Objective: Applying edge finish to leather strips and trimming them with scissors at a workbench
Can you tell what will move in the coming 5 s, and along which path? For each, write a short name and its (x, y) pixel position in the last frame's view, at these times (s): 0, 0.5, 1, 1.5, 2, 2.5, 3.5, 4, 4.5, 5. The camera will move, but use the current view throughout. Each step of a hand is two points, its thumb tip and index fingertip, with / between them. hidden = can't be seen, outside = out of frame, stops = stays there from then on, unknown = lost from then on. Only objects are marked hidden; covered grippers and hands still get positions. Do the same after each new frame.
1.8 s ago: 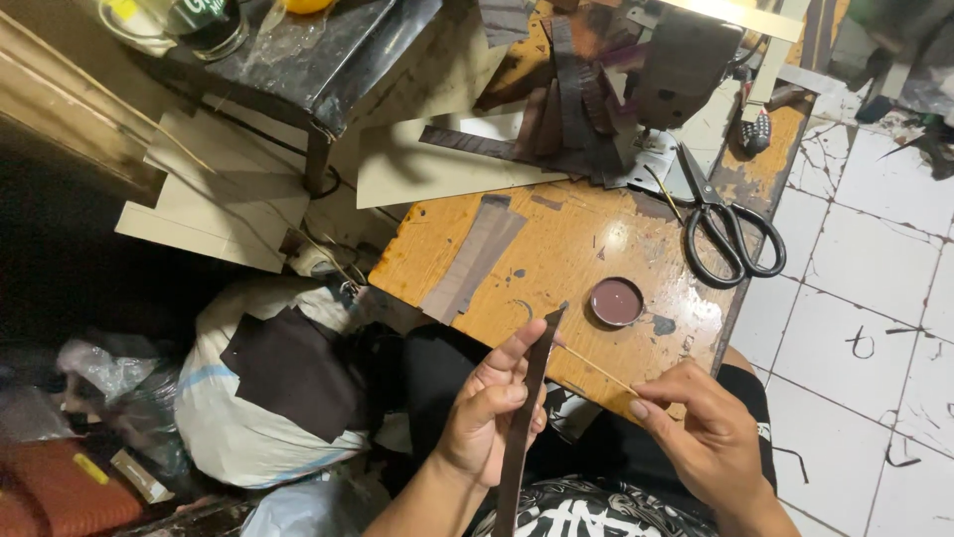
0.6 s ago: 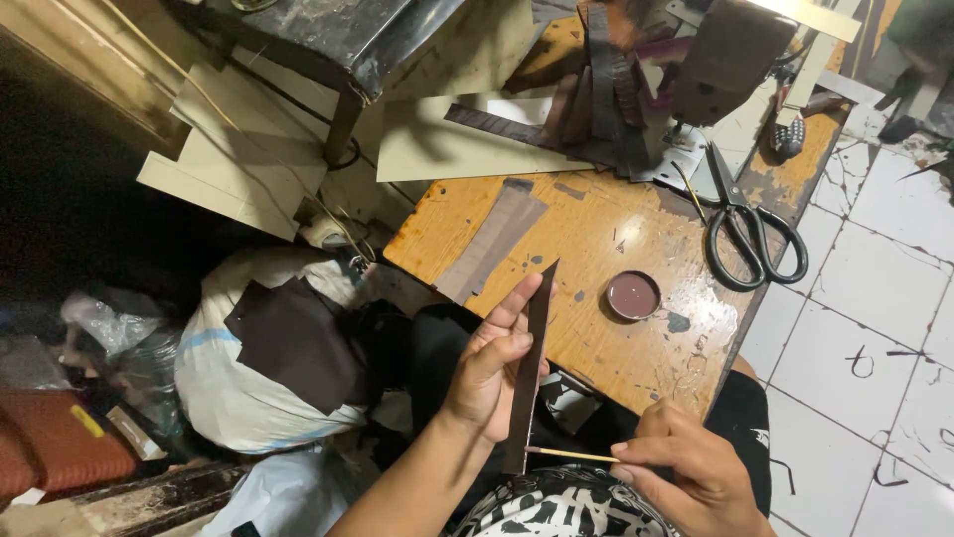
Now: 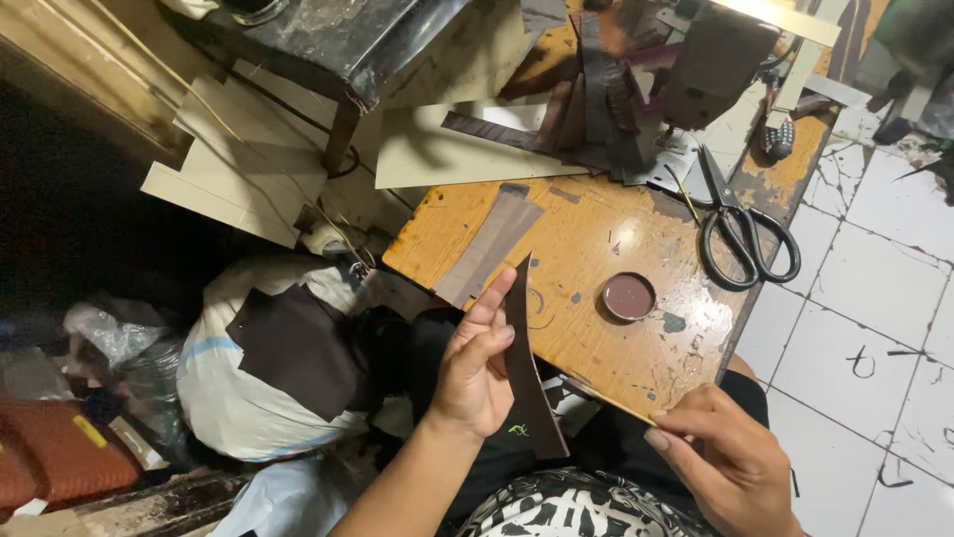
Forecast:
thin wooden applicator stick: (611, 403) (577, 418) (569, 419) (563, 430) (653, 370) (666, 323) (674, 333) (611, 393) (596, 398) (582, 407)
dark brown leather strip: (523, 367) (517, 368) (519, 369) (520, 369) (526, 371) (520, 346) (512, 349) (528, 378) (528, 386) (527, 393)
left hand: (508, 333)/(512, 277) (525, 345)/(536, 290) (524, 346)/(535, 290) (528, 345)/(537, 288) (517, 333)/(518, 290) (515, 332)/(494, 286) (501, 323)/(512, 317) (524, 345)/(533, 363) (526, 351)/(533, 368) (526, 358)/(535, 376)
right hand: (650, 442)/(651, 424) (619, 446)/(618, 422) (609, 447)/(610, 423) (607, 452)/(605, 430) (665, 399)/(669, 382) (696, 352)/(701, 347) (709, 363)/(713, 360) (664, 417)/(666, 396) (641, 422)/(642, 403) (624, 432)/(629, 412)

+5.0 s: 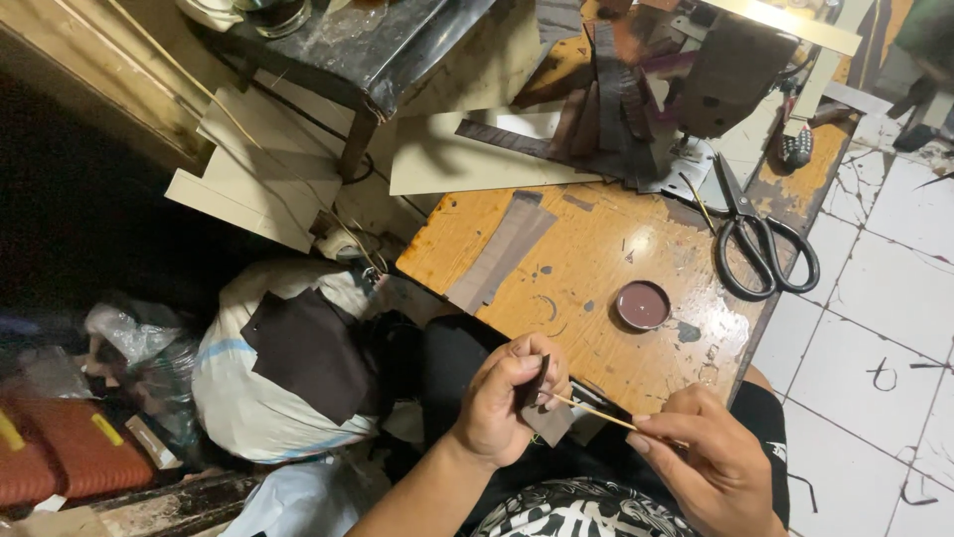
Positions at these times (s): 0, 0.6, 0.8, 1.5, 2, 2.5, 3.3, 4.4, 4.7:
thin wooden applicator stick: (593, 412) (601, 405) (607, 398) (677, 336) (679, 339) (646, 382) (600, 413) stops
right hand: (636, 437)/(640, 418) (646, 431)/(641, 418) (650, 428)/(645, 416) (710, 372)/(713, 370) (713, 372)/(718, 369) (691, 410)/(690, 395) (643, 440)/(645, 419) stops

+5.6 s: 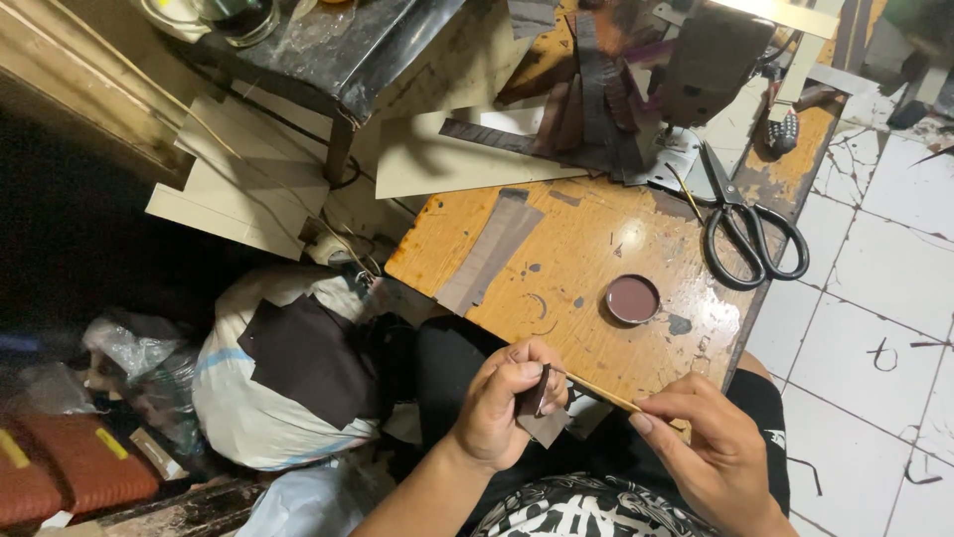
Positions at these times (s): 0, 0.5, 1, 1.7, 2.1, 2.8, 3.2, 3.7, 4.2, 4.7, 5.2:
thin wooden applicator stick: (601, 389) (608, 373) (674, 313) (658, 311) (642, 310) (651, 310) stops
dark brown leather strip: (538, 403) (539, 405) (544, 310) outside outside outside outside outside (597, 3) (605, 5) (607, 9)
left hand: (539, 369)/(543, 385) (543, 369)/(544, 388) (532, 287)/(529, 272) outside outside outside outside outside outside (589, 9)/(565, 11) (575, 44)/(545, 52)
right hand: (639, 418)/(637, 408) (643, 407)/(639, 401) (693, 363)/(691, 357) (675, 354)/(678, 345) (659, 343)/(662, 333) (668, 351)/(669, 344) (675, 352)/(675, 345) (675, 351)/(679, 346) (670, 349)/(673, 344) stops

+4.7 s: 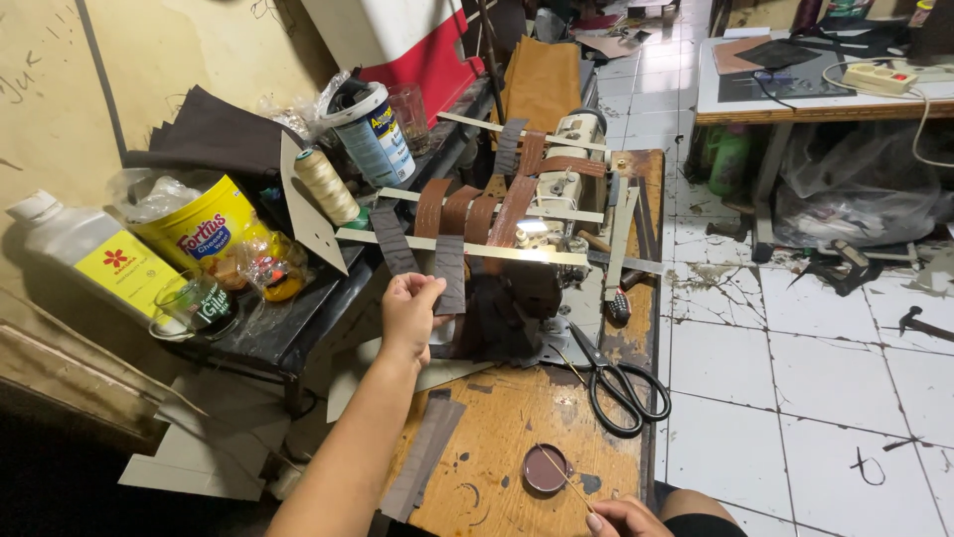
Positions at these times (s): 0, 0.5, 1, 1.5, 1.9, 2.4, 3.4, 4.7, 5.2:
thin wooden applicator stick: (565, 477) (566, 478) (568, 478) (578, 484) (580, 470) (586, 471) (571, 482) stops
dark brown leather strip: (430, 351) (430, 351) (430, 351) (430, 351) (430, 351) (430, 351) (430, 351) (449, 363) (457, 369)
left hand: (439, 280)/(425, 283) (438, 299)/(421, 306) (433, 298)/(426, 310) (419, 415)/(419, 406) (428, 479)/(412, 450) (427, 480)/(416, 445) (433, 380)/(432, 351) (448, 329)/(449, 316) (429, 402)/(427, 383)

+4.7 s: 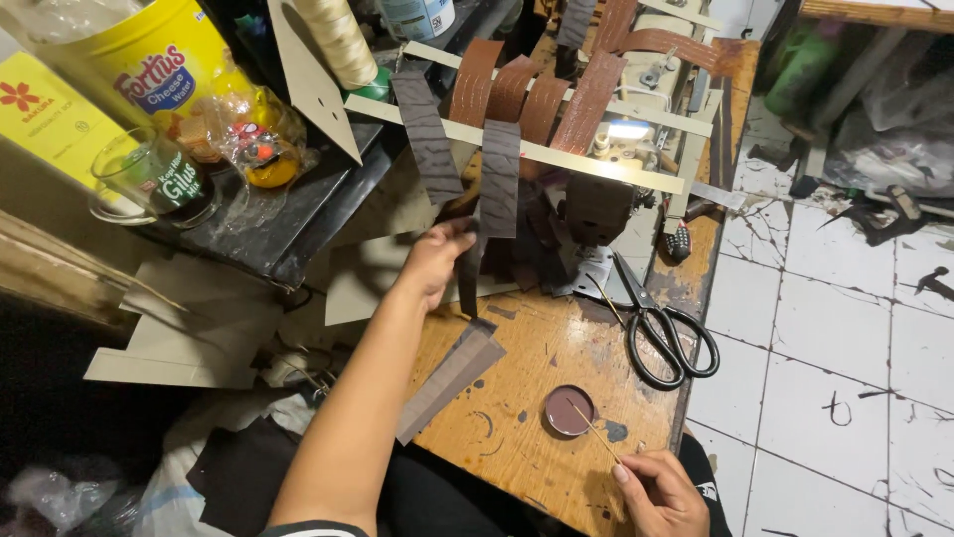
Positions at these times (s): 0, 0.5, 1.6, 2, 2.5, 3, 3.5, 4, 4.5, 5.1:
thin wooden applicator stick: (596, 433) (595, 436) (603, 434) (604, 435) (609, 429) (613, 431) (609, 432) (606, 431) (610, 473) (577, 473)
grey-brown leather strip: (446, 383) (446, 383) (446, 383) (465, 405) (436, 424) (445, 432) (448, 431) (469, 422) (502, 433) (512, 448)
left hand: (473, 239)/(475, 223) (447, 323)/(445, 300) (444, 409)/(433, 374) (437, 421)/(431, 413) (440, 457)/(435, 429) (451, 451)/(449, 423) (464, 453)/(453, 418) (471, 438)/(464, 407) (498, 448)/(498, 412) (509, 463)/(510, 423)
right hand: (618, 465)/(621, 459) (618, 466)/(621, 459) (627, 470)/(626, 461) (627, 469)/(624, 462) (639, 467)/(637, 460) (650, 459)/(650, 450) (645, 456)/(645, 451) (647, 462)/(645, 455) (655, 500)/(649, 477) (625, 508)/(625, 484)

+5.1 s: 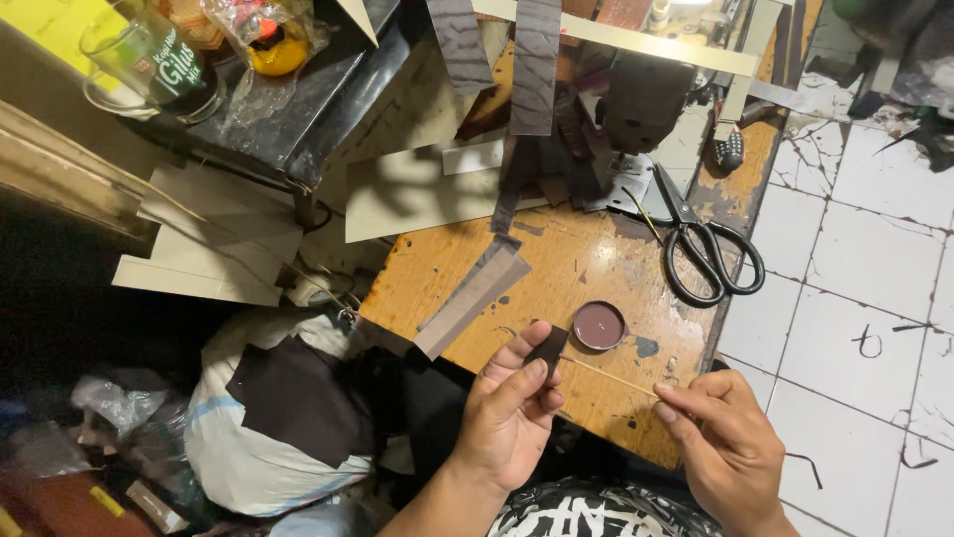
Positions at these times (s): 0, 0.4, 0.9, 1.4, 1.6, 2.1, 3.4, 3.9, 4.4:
thin wooden applicator stick: (613, 377) (606, 382) (612, 368) (613, 365) (611, 369) (597, 388) (642, 371) (663, 344) (637, 356)
grey-brown leather strip: (547, 351) (546, 352) (547, 356) (546, 358) (546, 357) (546, 353) (525, 336) (494, 333) (505, 336)
left hand: (542, 367)/(543, 330) (541, 368)/(543, 332) (542, 370)/(542, 334) (542, 374)/(542, 337) (542, 374)/(542, 337) (542, 369)/(542, 333) (539, 358)/(509, 311) (533, 360)/(446, 307) (533, 359)/(508, 321)
right hand: (662, 412)/(665, 388) (657, 415)/(660, 392) (660, 407)/(661, 386) (658, 405)/(655, 383) (658, 408)/(654, 384) (645, 420)/(643, 400) (668, 410)/(675, 392) (676, 398)/(675, 384) (669, 390)/(668, 383)

